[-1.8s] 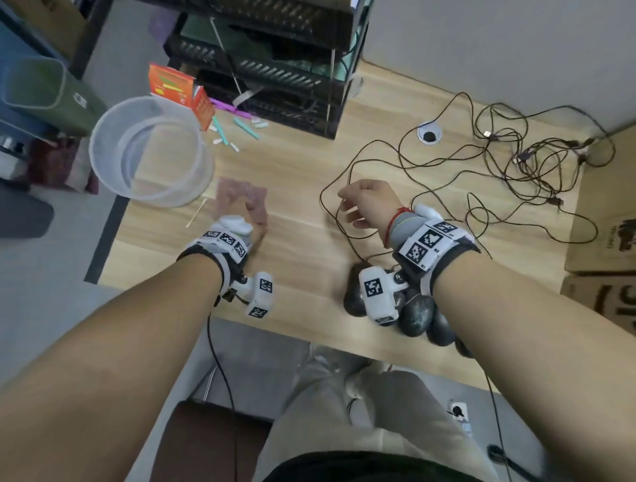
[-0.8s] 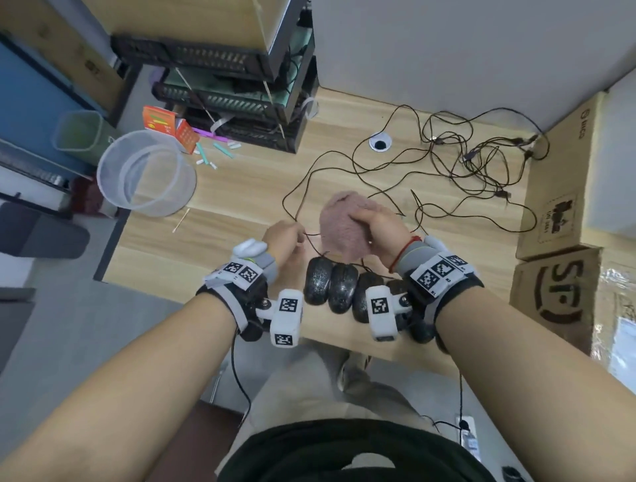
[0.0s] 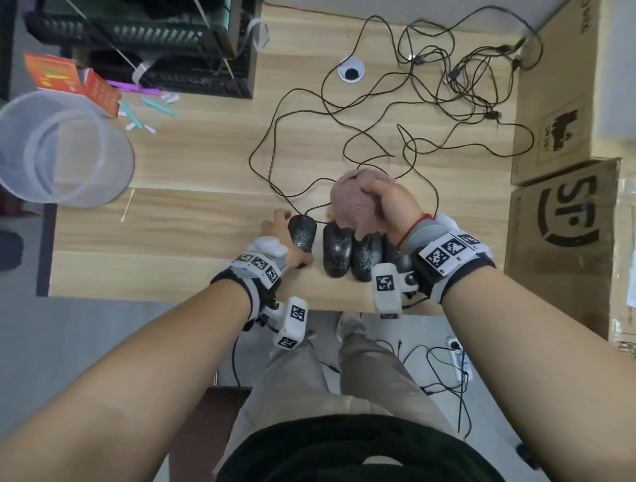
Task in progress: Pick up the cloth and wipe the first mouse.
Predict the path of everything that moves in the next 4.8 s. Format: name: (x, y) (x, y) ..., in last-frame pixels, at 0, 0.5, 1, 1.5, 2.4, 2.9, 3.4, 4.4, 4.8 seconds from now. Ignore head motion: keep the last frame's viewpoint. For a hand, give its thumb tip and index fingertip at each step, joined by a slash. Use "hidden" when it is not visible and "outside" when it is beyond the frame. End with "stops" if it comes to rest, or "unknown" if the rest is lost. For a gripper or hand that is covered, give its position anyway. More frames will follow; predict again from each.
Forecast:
pink cloth: (355, 202) (334, 205) (328, 171) (305, 179) (293, 179) (292, 170) (299, 174) (313, 156) (307, 170)
black wired mouse: (302, 237) (302, 231) (300, 203) (294, 202) (288, 177) (285, 163) (288, 164) (295, 168) (286, 171)
left hand: (316, 266)/(293, 222) (314, 245)/(306, 238) (273, 175)/(305, 188) (287, 176)/(316, 183) (288, 144)/(318, 167) (273, 138)/(312, 157) (277, 141)/(317, 158) (290, 134)/(326, 151) (281, 152)/(308, 161)
right hand: (357, 187)/(357, 189) (336, 198)/(337, 197) (320, 177)/(330, 160) (319, 149)/(310, 185) (284, 195)/(305, 172) (277, 205)/(306, 173) (288, 196)/(310, 166) (312, 168)/(333, 152) (300, 200)/(327, 172)

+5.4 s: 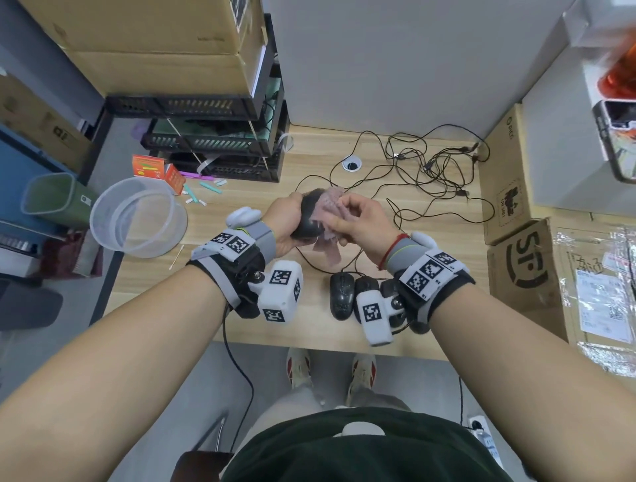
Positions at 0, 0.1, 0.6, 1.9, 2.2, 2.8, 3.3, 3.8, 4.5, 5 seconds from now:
pink cloth: (330, 215) (342, 205) (339, 200) (327, 208) (317, 201) (317, 205) (316, 202) (317, 204) (316, 225) (321, 218)
left hand: (299, 201)/(317, 208) (305, 203)/(322, 209) (304, 200)/(321, 208) (303, 179)/(330, 206) (311, 188)/(328, 201) (303, 186)/(329, 205) (306, 182)/(337, 200) (304, 181)/(336, 208) (299, 168)/(335, 212) (305, 159)/(330, 188)
right hand: (324, 219)/(336, 214) (332, 208)/(343, 205) (328, 205)/(341, 205) (320, 206)/(332, 206) (310, 206)/(315, 201) (309, 208)/(316, 202) (309, 202)/(316, 193) (310, 211)/(321, 203) (309, 223)/(325, 207) (319, 205)/(332, 206)

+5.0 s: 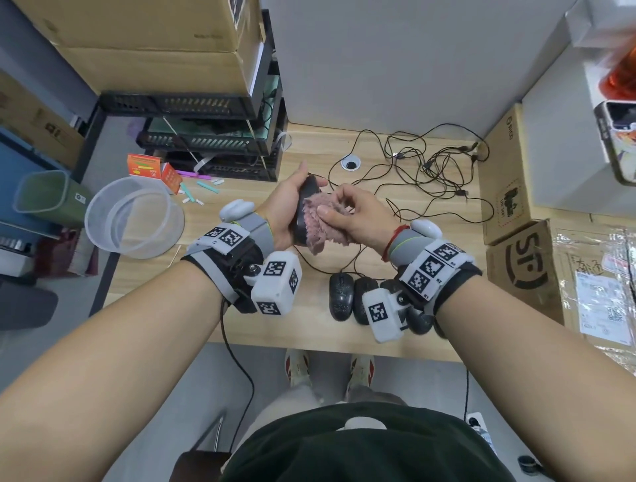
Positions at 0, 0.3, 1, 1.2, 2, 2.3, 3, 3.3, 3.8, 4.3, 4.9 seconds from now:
pink cloth: (321, 221) (326, 203) (334, 190) (332, 195) (341, 193) (339, 191) (333, 185) (329, 194) (330, 194) (332, 198) (357, 204)
black wired mouse: (304, 210) (307, 216) (313, 212) (311, 198) (319, 199) (321, 201) (323, 202) (317, 203) (320, 205) (320, 197) (326, 202)
left hand: (306, 160)/(331, 189) (308, 162)/(340, 189) (319, 160)/(345, 192) (302, 155)/(334, 182) (323, 166)/(321, 185) (316, 166)/(319, 186) (300, 163)/(325, 185) (308, 173)/(330, 184) stops
right hand: (319, 207)/(333, 208) (318, 190)/(334, 190) (329, 167)/(347, 178) (328, 182)/(345, 186) (322, 204)/(329, 193) (334, 193)/(330, 182) (330, 184)/(328, 177) (318, 194)/(334, 185) (322, 182)/(342, 187) (314, 201)/(343, 185) (342, 195)/(353, 201)

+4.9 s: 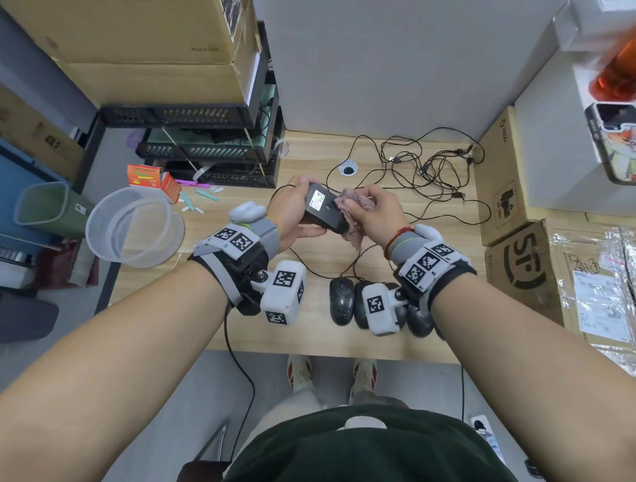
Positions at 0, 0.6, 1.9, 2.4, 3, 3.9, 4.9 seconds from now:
pink cloth: (355, 209) (338, 205) (330, 205) (340, 210) (313, 220) (329, 211) (314, 247)
black wired mouse: (324, 208) (321, 208) (309, 222) (318, 226) (300, 205) (301, 236) (296, 226)
left hand: (308, 182)/(323, 187) (312, 185)/(332, 189) (315, 175)/(333, 210) (318, 192)/(338, 207) (287, 180)/(310, 210) (312, 201)/(321, 212) (307, 188)/(315, 208)
right hand: (339, 201)/(351, 206) (321, 207)/(342, 197) (331, 186)/(325, 204) (322, 195)/(334, 200) (305, 226)/(312, 215) (329, 210)/(334, 203) (304, 261)/(307, 248)

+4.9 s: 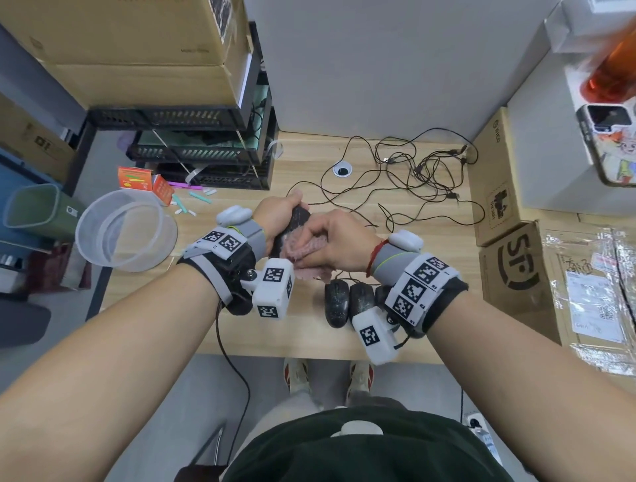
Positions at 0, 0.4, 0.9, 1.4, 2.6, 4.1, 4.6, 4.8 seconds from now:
pink cloth: (307, 251) (304, 244) (310, 258) (329, 211) (337, 205) (327, 214) (380, 233) (394, 221)
black wired mouse: (289, 230) (287, 226) (287, 222) (283, 248) (277, 248) (292, 237) (255, 201) (253, 218)
left hand: (300, 191)/(308, 211) (294, 194)/(301, 205) (286, 185)/(292, 201) (309, 214)/(310, 225) (312, 200)/(310, 218) (320, 177)/(326, 195) (248, 138)/(259, 161) (264, 157)/(272, 184)
right hand: (298, 265)/(300, 252) (291, 255)/(300, 242) (310, 266)/(314, 254) (324, 212)/(322, 195) (330, 205)/(339, 215) (323, 213)/(330, 227) (380, 234)/(375, 241) (391, 210)/(388, 222)

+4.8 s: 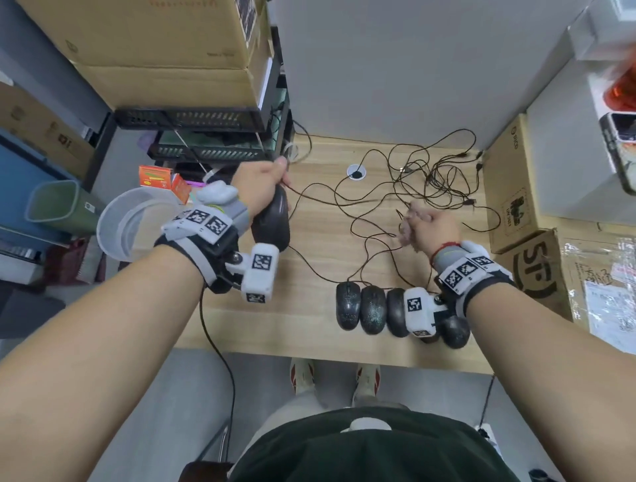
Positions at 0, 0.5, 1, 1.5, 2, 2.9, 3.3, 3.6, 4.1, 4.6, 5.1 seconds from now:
pink cloth: (409, 225) (348, 208) (349, 218) (403, 223) (350, 201) (411, 221) (348, 194) (343, 205) (398, 245) (347, 200) (343, 215)
black wired mouse: (271, 218) (307, 227) (307, 230) (282, 220) (314, 231) (283, 218) (315, 228) (316, 229) (282, 198) (315, 235) (316, 227)
left hand: (284, 159)/(291, 185) (330, 162)/(342, 183) (326, 171)/(329, 188) (300, 165)/(298, 183) (337, 157)/(341, 193) (294, 158)/(297, 177) (339, 161)/(338, 189) (333, 174)/(332, 189) (287, 134)/(289, 152) (336, 175)/(335, 200) (324, 178)/(327, 188)
right hand: (407, 213)/(403, 226) (346, 206)/(352, 221) (347, 220)/(350, 232) (405, 215)/(402, 229) (346, 196)/(352, 214) (411, 210)/(406, 226) (342, 187)/(352, 205) (340, 207)/(350, 222) (393, 237)/(392, 252) (340, 192)/(348, 212) (338, 215)/(346, 229)

